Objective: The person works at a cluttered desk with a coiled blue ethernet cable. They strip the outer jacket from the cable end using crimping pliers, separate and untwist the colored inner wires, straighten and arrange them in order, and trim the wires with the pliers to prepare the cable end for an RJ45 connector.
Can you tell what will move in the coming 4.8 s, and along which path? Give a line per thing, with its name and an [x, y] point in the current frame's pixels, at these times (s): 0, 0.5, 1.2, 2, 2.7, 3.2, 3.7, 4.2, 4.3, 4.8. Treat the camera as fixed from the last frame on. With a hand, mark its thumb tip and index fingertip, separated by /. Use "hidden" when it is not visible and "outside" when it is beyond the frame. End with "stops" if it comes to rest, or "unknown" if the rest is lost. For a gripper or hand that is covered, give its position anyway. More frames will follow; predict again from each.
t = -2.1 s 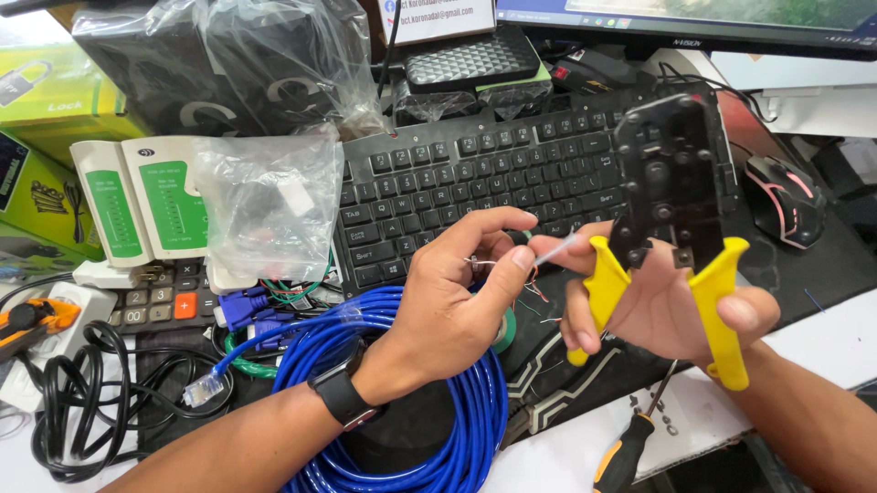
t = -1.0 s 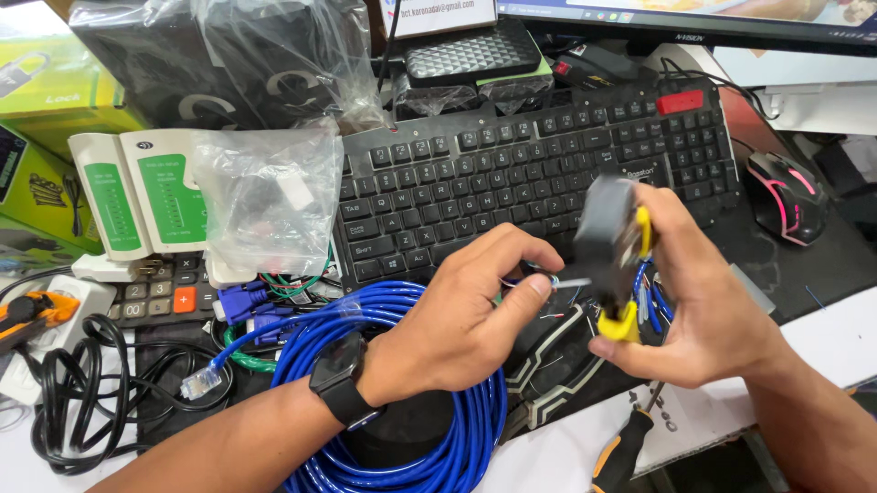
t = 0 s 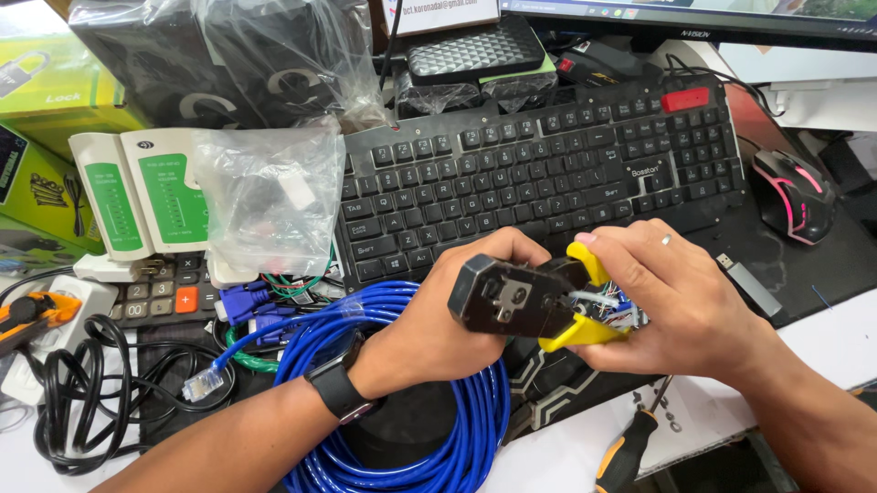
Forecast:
yellow-handled crimping pliers: [551, 301] [545, 314] [554, 307] [697, 230] [589, 289] [576, 294] [568, 294] [543, 303] [545, 298] [536, 314]
left hand: [524, 316]/[544, 278] [548, 336]/[541, 288] [541, 328]/[536, 276] [532, 275]/[536, 264] [559, 328]/[575, 296] [551, 331]/[566, 282] [545, 323]/[556, 305] [516, 324]/[554, 304] [515, 321]/[553, 300] [510, 330]/[554, 306]
right hand: [576, 328]/[581, 241] [580, 332]/[580, 251] [578, 330]/[577, 251] [642, 333]/[652, 205] [592, 347]/[617, 228] [581, 345]/[604, 229] [580, 326]/[612, 220] [564, 336]/[593, 240] [563, 338]/[595, 236] [565, 348]/[587, 252]

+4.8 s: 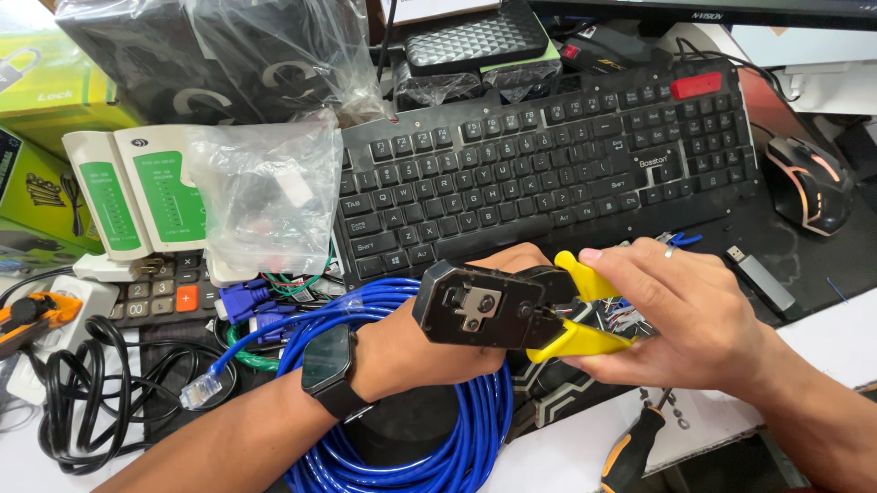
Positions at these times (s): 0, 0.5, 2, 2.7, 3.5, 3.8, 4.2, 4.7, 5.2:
yellow-handled crimping pliers: [537, 312] [538, 325] [595, 254] [624, 311] [608, 314] stops
left hand: [512, 327]/[557, 304] [515, 355]/[552, 306] [536, 319]/[546, 301] [536, 252]/[513, 235] [572, 325]/[564, 309] [581, 317]/[569, 301] [576, 324]/[562, 310] [570, 298]/[580, 279] [567, 289]/[574, 265]
right hand: [568, 346]/[591, 248] [566, 358]/[592, 264] [623, 336]/[615, 240] [670, 357]/[596, 260] [591, 314]/[565, 246] [602, 294]/[596, 296] [613, 304]/[606, 299] [641, 294]/[616, 283] [606, 288]/[595, 283]

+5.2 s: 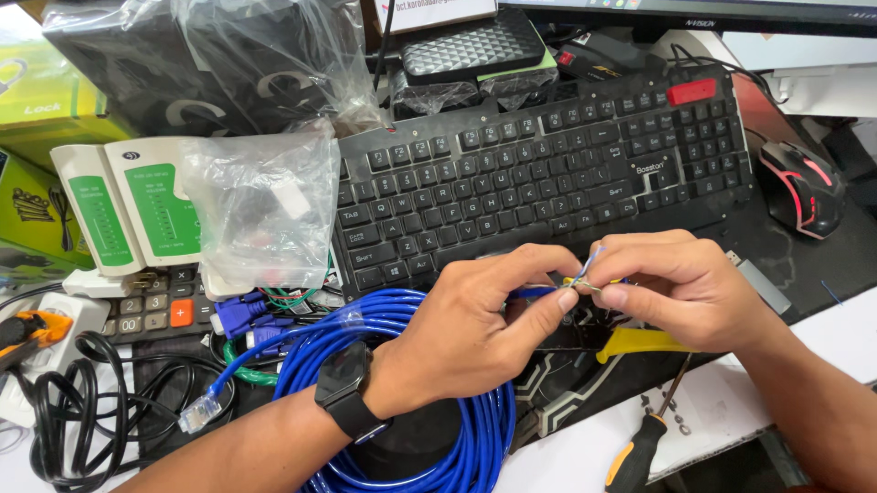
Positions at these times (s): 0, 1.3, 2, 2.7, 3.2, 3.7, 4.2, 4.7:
left hand: [569, 303]/[576, 278] [565, 346]/[590, 330] [566, 364]/[597, 346] [537, 279]/[554, 242] [529, 269]/[557, 230] [554, 288]/[577, 272] [554, 282]/[565, 263] [550, 275]/[562, 255]
right hand: [607, 298]/[596, 293] [633, 306]/[606, 299] [631, 319]/[602, 330] [623, 265]/[618, 223] [568, 302]/[559, 306] [598, 294]/[582, 288] [581, 289]/[577, 278] [591, 305]/[573, 298]

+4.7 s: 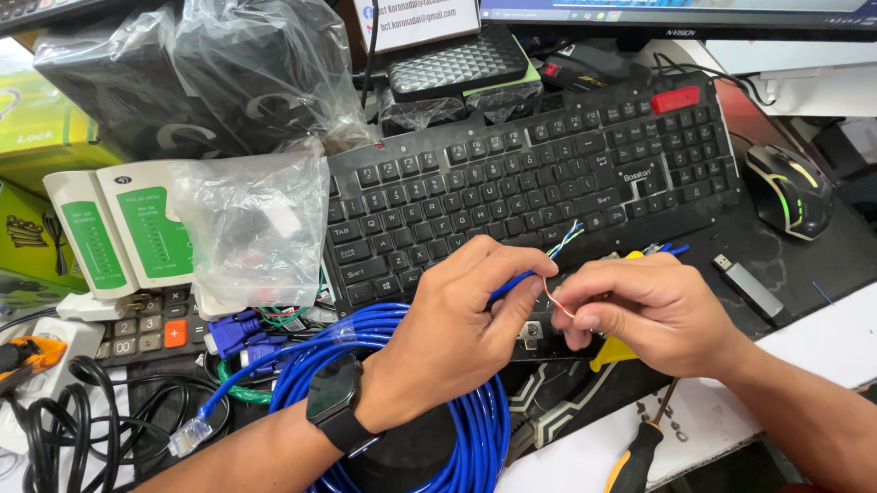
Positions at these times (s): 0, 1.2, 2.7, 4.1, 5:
left hand: [536, 287]/[548, 267] [554, 313]/[561, 283] [548, 316]/[564, 299] [546, 305]/[538, 291] [545, 303]/[553, 280]
right hand: [580, 315]/[563, 308] [587, 297]/[577, 301] [588, 329]/[574, 322] [599, 293]/[591, 287] [584, 334]/[566, 314]

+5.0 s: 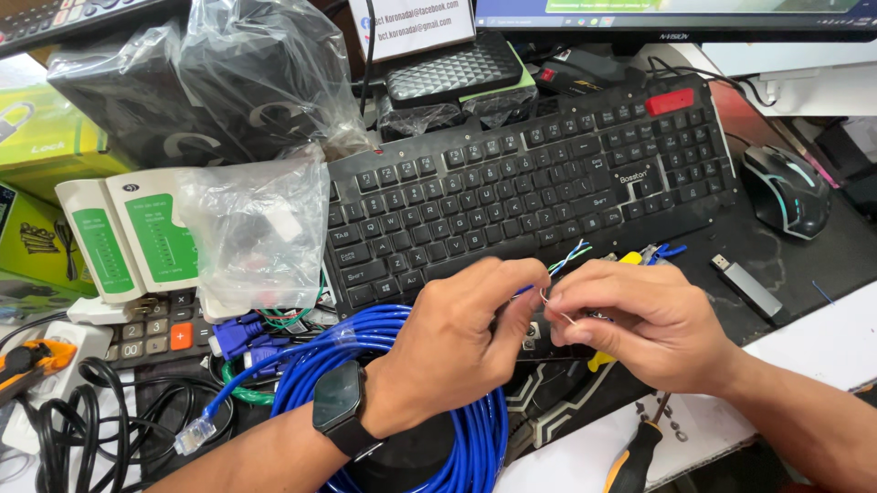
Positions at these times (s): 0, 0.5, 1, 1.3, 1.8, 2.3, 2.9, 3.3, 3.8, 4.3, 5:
left hand: [535, 299]/[543, 276] [534, 305]/[555, 283] [539, 313]/[552, 294] [538, 311]/[547, 291] [535, 319]/[551, 304] [543, 320]/[552, 299] [537, 312]/[554, 296] [525, 332]/[550, 319] [553, 330]/[533, 330] [536, 319]/[551, 290] [534, 308]/[532, 289]
right hand: [576, 329]/[558, 310] [572, 334]/[557, 315] [583, 323]/[570, 305] [579, 321]/[567, 309] [587, 320]/[577, 311] [581, 329]/[578, 318] [574, 353]/[564, 316] [601, 302]/[608, 282] [601, 322]/[613, 299] [577, 351]/[587, 340] [580, 343]/[566, 338]

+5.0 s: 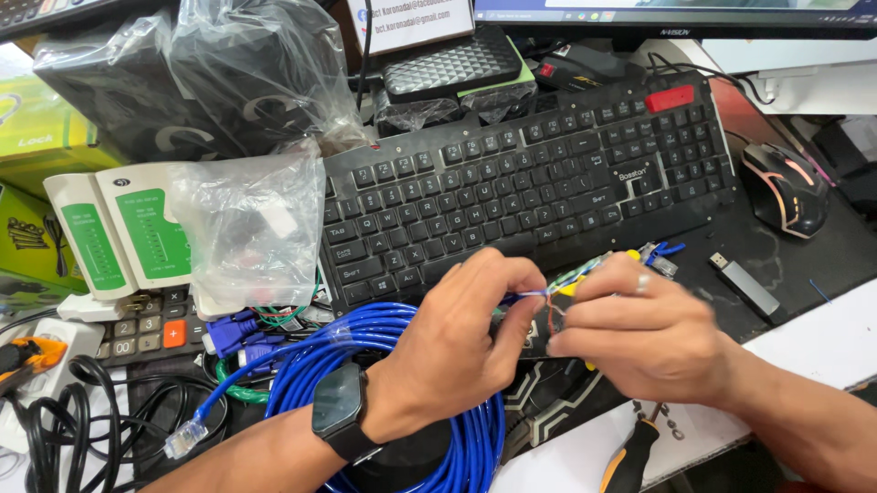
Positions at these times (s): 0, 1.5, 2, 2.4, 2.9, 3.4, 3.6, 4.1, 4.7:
left hand: [531, 303]/[529, 284] [545, 320]/[547, 309] [532, 302]/[538, 279] [518, 267]/[517, 251] [530, 285]/[532, 264] [530, 291]/[530, 271] [531, 290]/[530, 271] [506, 307]/[553, 295] [522, 295]/[542, 287]
right hand: [577, 340]/[563, 334] [570, 318]/[577, 310] [564, 319]/[577, 324] [567, 326]/[586, 328] [561, 309]/[568, 287] [611, 280]/[605, 233] [590, 283]/[595, 247] [567, 284]/[572, 263] [584, 276]/[584, 256]

